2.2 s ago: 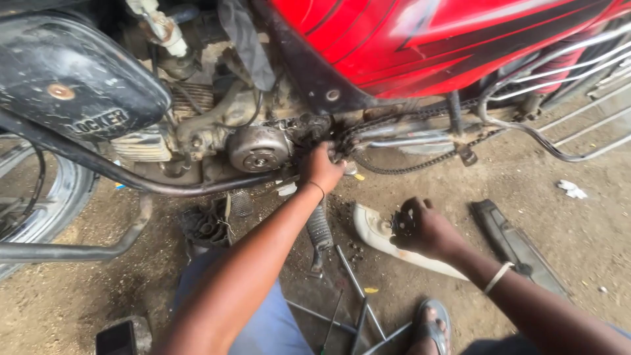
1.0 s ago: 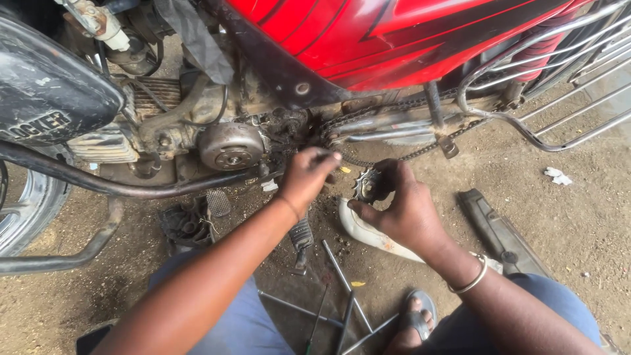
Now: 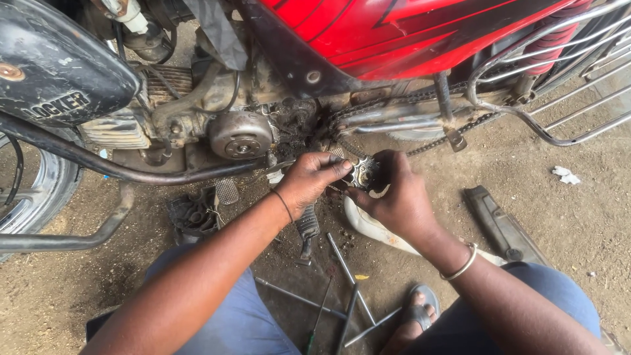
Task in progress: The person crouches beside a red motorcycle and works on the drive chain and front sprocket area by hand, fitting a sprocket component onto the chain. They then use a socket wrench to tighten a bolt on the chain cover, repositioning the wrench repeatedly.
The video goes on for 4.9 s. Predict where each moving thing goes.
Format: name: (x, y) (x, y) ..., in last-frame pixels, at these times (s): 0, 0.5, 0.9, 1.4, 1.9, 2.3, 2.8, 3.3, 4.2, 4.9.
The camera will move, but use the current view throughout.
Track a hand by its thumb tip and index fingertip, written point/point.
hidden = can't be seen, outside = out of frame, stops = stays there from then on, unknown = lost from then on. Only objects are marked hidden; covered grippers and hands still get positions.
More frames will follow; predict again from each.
small toothed metal sprocket: (365, 173) (367, 169) (364, 171) (359, 166) (360, 165) (369, 166) (375, 188) (371, 201) (356, 173) (360, 170)
left hand: (348, 165)/(355, 169) (346, 171)/(351, 175) (350, 176)/(350, 176) (339, 165)/(340, 171) (342, 165)/(341, 168) (345, 166)/(347, 161) (361, 193)/(362, 176) (357, 204)/(353, 192) (345, 170)/(345, 176) (349, 170)/(348, 172)
right hand: (351, 194)/(377, 160) (351, 189)/(381, 157) (348, 190)/(378, 156) (349, 187)/(375, 153) (361, 173)/(377, 154) (381, 167)/(382, 154) (384, 178)/(373, 180) (390, 196)/(377, 195) (405, 179)/(404, 175) (408, 174)/(402, 173)

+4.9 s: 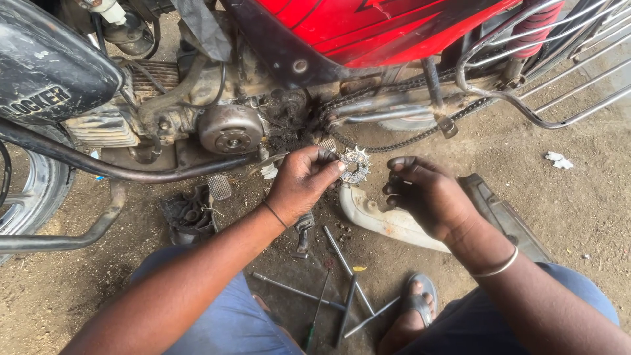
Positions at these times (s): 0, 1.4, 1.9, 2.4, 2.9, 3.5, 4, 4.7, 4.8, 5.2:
small toothed metal sprocket: (353, 166) (352, 160) (382, 195) (387, 186) (392, 180) (390, 174) (384, 161) (381, 162) (375, 162) (366, 159)
left hand: (342, 167)/(341, 169) (340, 163)/(338, 164) (362, 200)/(369, 186) (358, 200)/(374, 186) (360, 187)/(362, 168) (338, 158)/(335, 148) (336, 143)/(321, 126) (321, 135)/(309, 130) (316, 135)/(303, 126) (316, 140)/(301, 122)
right hand: (401, 168)/(395, 167) (394, 172)/(382, 173) (392, 164)/(372, 186) (403, 183)/(399, 186) (405, 181)/(399, 181) (403, 173)/(392, 175) (396, 161)/(386, 162) (391, 162)/(384, 160) (384, 163)/(378, 158) (365, 154)/(361, 153)

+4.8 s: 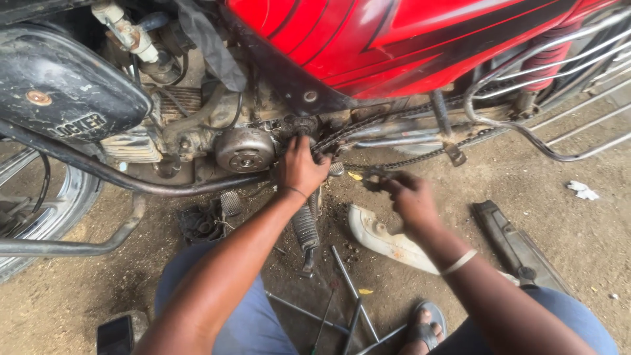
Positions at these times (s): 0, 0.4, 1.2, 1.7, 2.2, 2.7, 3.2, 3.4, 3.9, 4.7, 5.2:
small toothed metal sprocket: (376, 180) (370, 177) (347, 161) (344, 161) hidden hidden hidden hidden hidden hidden hidden
motorcycle drive chain: (385, 118) (386, 120) (379, 119) (381, 116) (377, 119) (372, 120) (371, 117) (369, 117) (366, 115) stops
left hand: (321, 152)/(310, 144) (321, 157)/(307, 139) (323, 163)/(316, 150) (320, 162)/(315, 147) (321, 162)/(315, 150) (306, 153)/(295, 136) (298, 146)/(289, 135) (296, 145)/(289, 132) (294, 145)/(289, 130) (288, 144)/(283, 129) (286, 146)/(283, 132)
right hand: (384, 182)/(380, 177) (369, 172)/(365, 170) (341, 159)/(338, 157) (341, 159)/(334, 156) (338, 165)/(332, 160) (336, 174)/(338, 163) (302, 161)/(320, 136) (299, 154)/(315, 134) (308, 158)/(317, 135) (299, 156)/(307, 131) (299, 159)/(307, 132)

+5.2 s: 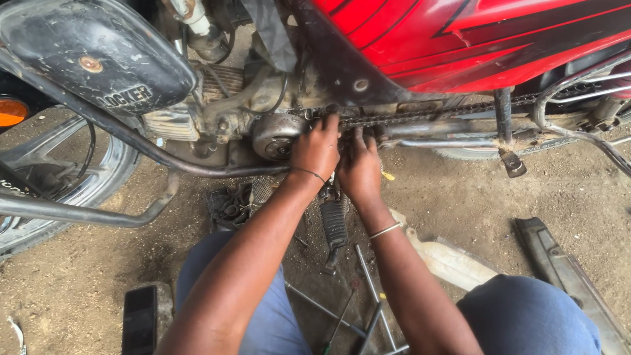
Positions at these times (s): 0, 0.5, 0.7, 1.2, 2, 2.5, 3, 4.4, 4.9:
motorcycle drive chain: (426, 110) (426, 112) (430, 111) (428, 113) (425, 111) (428, 111) (425, 110) (414, 115) (402, 117)
right hand: (347, 151)/(358, 124) (346, 153)/(361, 125) (349, 150)/(362, 124) (350, 144)/(357, 127) (352, 145)/(352, 127) (355, 148)/(357, 126) (351, 149)/(356, 126) (364, 174)/(372, 150) (541, 196)/(540, 191)

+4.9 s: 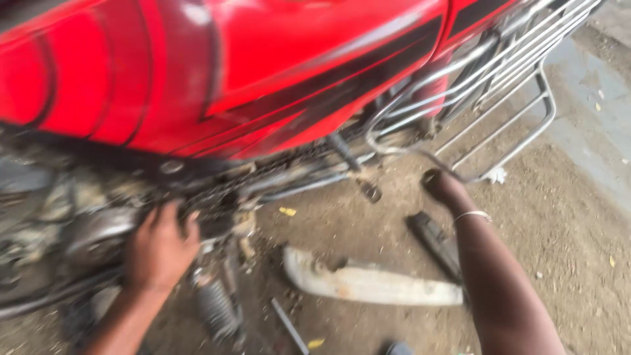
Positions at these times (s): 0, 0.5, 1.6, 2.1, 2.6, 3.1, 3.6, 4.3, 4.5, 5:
motorcycle drive chain: (261, 166) (254, 173) (273, 183) (281, 165) (279, 165) (277, 162) stops
left hand: (193, 216)/(178, 201) (197, 223)/(179, 210) (190, 211)/(180, 197) (188, 203)/(191, 185) (187, 205)/(190, 193) (186, 203)/(190, 195) (184, 204)/(185, 198) (183, 198)/(181, 194) (180, 200)/(182, 187) (184, 201)/(185, 191)
right hand: (419, 193)/(418, 187) (431, 132)/(428, 120) (456, 207)/(459, 208) (224, 230)/(224, 213) (220, 197)/(218, 191) (221, 198)/(223, 192) (218, 196)/(218, 191) (213, 192)/(218, 190) (209, 193)/(217, 192) (212, 197)/(219, 195)

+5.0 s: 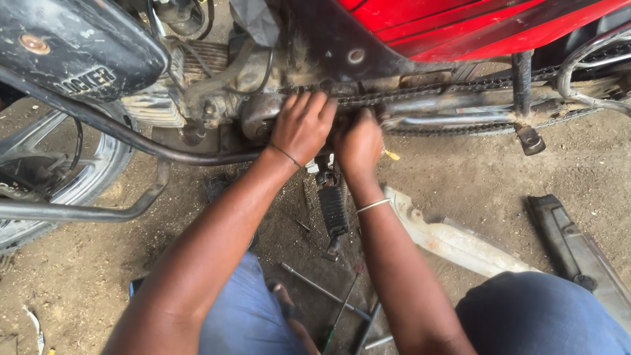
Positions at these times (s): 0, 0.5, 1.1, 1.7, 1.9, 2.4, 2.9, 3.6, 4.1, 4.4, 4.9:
motorcycle drive chain: (429, 91) (431, 94) (432, 91) (427, 92) (424, 89) (423, 90) (426, 91) (430, 95) (432, 90) (433, 95) (418, 80)
small dark sprocket retainer plate: hidden hidden hidden hidden hidden hidden hidden hidden (349, 236) (344, 187) (337, 115)
left hand: (325, 112)/(329, 103) (333, 109)/(342, 96) (328, 110)/(333, 102) (328, 110)/(331, 100) (325, 110)/(327, 106) (323, 105)/(320, 102) (322, 110)/(318, 109) (329, 121)/(320, 109) (329, 123)/(314, 110) (322, 145)/(315, 130) (320, 105)/(322, 95)
right hand: (345, 117)/(350, 118) (352, 116)/(359, 118) (352, 115)/(357, 115) (348, 115)/(351, 114) (346, 115)/(350, 113) (345, 119)/(350, 115) (341, 118)/(349, 117) (376, 209)/(376, 206) (368, 220)/(370, 210) (352, 155)/(358, 143) (337, 119)/(345, 112)

